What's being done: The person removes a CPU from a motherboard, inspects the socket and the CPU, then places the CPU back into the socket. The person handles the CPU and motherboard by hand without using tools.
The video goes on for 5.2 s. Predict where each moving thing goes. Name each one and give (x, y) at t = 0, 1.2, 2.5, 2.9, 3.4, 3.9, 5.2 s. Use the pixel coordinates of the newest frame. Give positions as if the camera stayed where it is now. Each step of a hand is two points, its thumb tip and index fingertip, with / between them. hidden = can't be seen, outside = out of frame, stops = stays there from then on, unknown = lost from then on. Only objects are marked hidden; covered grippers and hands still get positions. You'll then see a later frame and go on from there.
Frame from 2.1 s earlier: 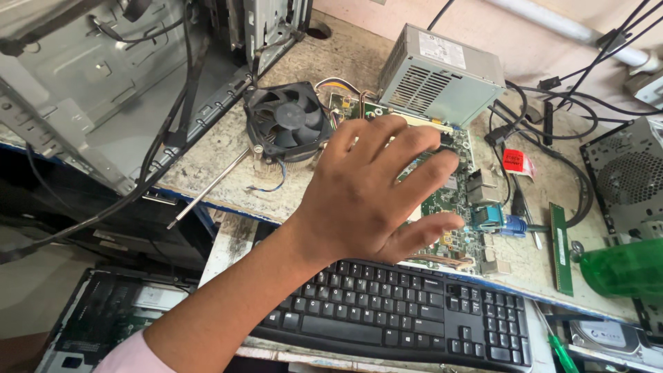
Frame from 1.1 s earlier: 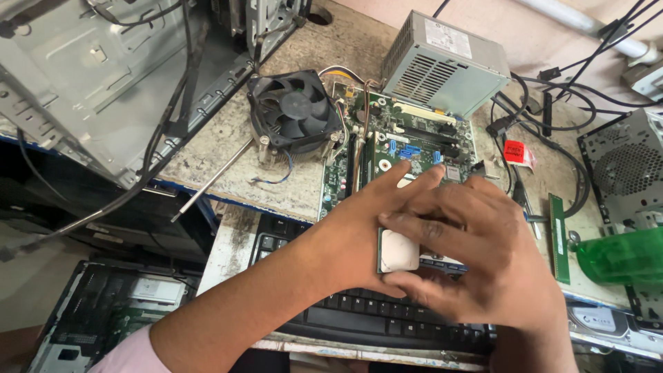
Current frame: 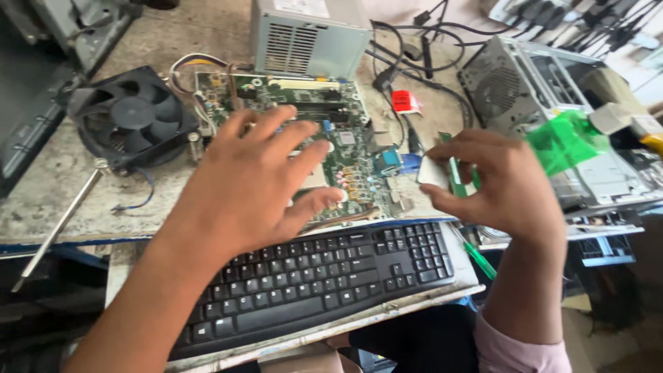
square CPU chip: (433, 173) (419, 194) (384, 239) (383, 241) (381, 257) (378, 264) (377, 262)
left hand: (339, 197)/(320, 148) (312, 165)/(309, 136) (388, 260)/(379, 203) (380, 259)/(386, 207) (379, 284)/(391, 227) (373, 292)/(392, 236) (371, 295)/(387, 233)
right hand: (425, 183)/(431, 157) (418, 225)/(423, 182) (374, 263)/(428, 227) (366, 268)/(430, 216) (374, 298)/(404, 221) (379, 282)/(398, 221) (382, 280)/(399, 225)

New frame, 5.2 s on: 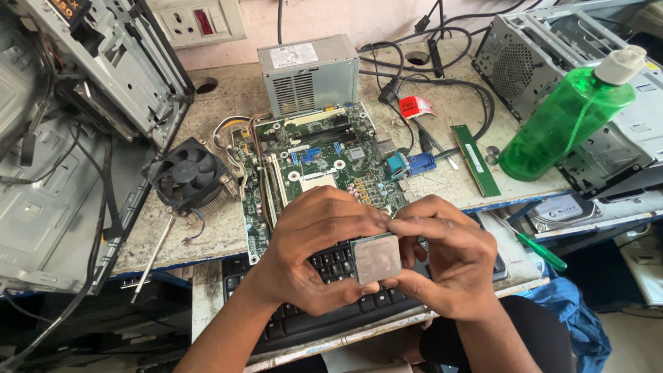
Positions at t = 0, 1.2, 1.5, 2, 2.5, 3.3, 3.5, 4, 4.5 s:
left hand: (373, 289)/(377, 230) (376, 275)/(369, 225) (377, 266)/(369, 222) (388, 280)/(378, 227) (392, 285)/(380, 229) (394, 284)/(384, 227) (394, 285)/(384, 228) (396, 285)/(385, 229) (388, 284)/(384, 226)
right hand: (391, 276)/(396, 223) (395, 274)/(385, 212) (391, 275)/(373, 210) (423, 270)/(364, 231) (424, 269)/(367, 231) (424, 267)/(367, 237) (425, 265)/(367, 234) (425, 266)/(368, 236) (419, 277)/(368, 247)

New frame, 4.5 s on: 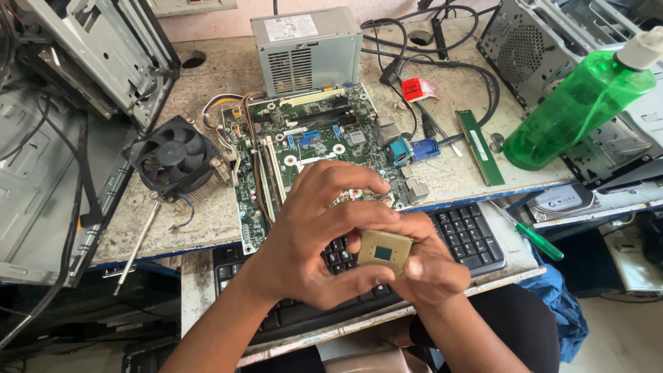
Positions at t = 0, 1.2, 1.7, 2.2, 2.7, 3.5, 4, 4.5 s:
square CPU chip: (383, 253) (384, 293) (388, 292) (387, 294) (399, 270) (442, 181) stops
left hand: (392, 279)/(390, 218) (377, 276)/(386, 225) (378, 270)/(388, 228) (378, 271)/(387, 228) (398, 283)/(389, 226) (280, 143)/(272, 132) (256, 130)/(267, 128) (243, 138)/(250, 134)
right hand: (421, 269)/(366, 237) (405, 321)/(362, 271) (406, 317)/(366, 269) (405, 317)/(362, 271) (413, 293)/(389, 238) (446, 204)/(454, 159) (444, 203)/(458, 165) (451, 203)/(460, 166)

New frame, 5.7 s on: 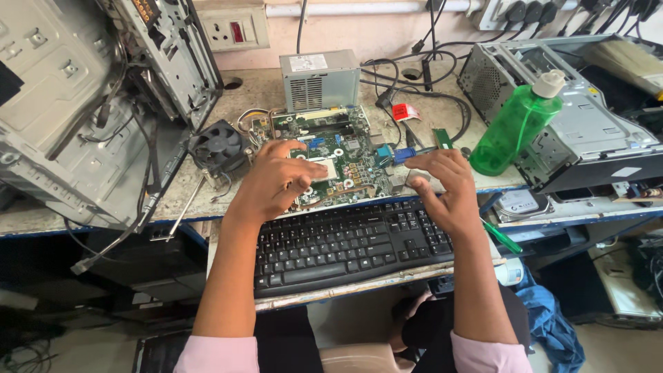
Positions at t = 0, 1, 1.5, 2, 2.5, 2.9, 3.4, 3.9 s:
left hand: (313, 183)/(325, 175) (310, 174)/(320, 176) (309, 177)/(327, 162) (312, 182)/(327, 157) (317, 185)/(330, 160) (318, 185)/(330, 162) (320, 186)/(330, 162) (309, 183)/(320, 147)

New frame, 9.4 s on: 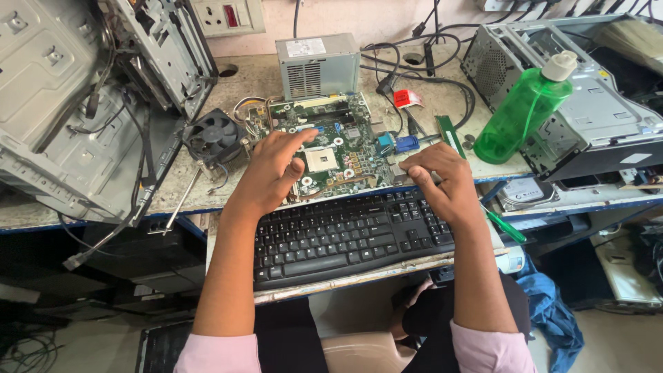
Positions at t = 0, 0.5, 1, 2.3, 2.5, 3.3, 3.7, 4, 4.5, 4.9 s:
right hand: (408, 168)/(405, 162) (360, 151)/(351, 139) (339, 144)/(334, 141) (336, 144)/(330, 136) (335, 144)/(330, 134) (342, 147)/(333, 121) (337, 148)/(330, 122) (338, 151)/(330, 133) (341, 147)/(331, 128) (350, 159)/(337, 142)

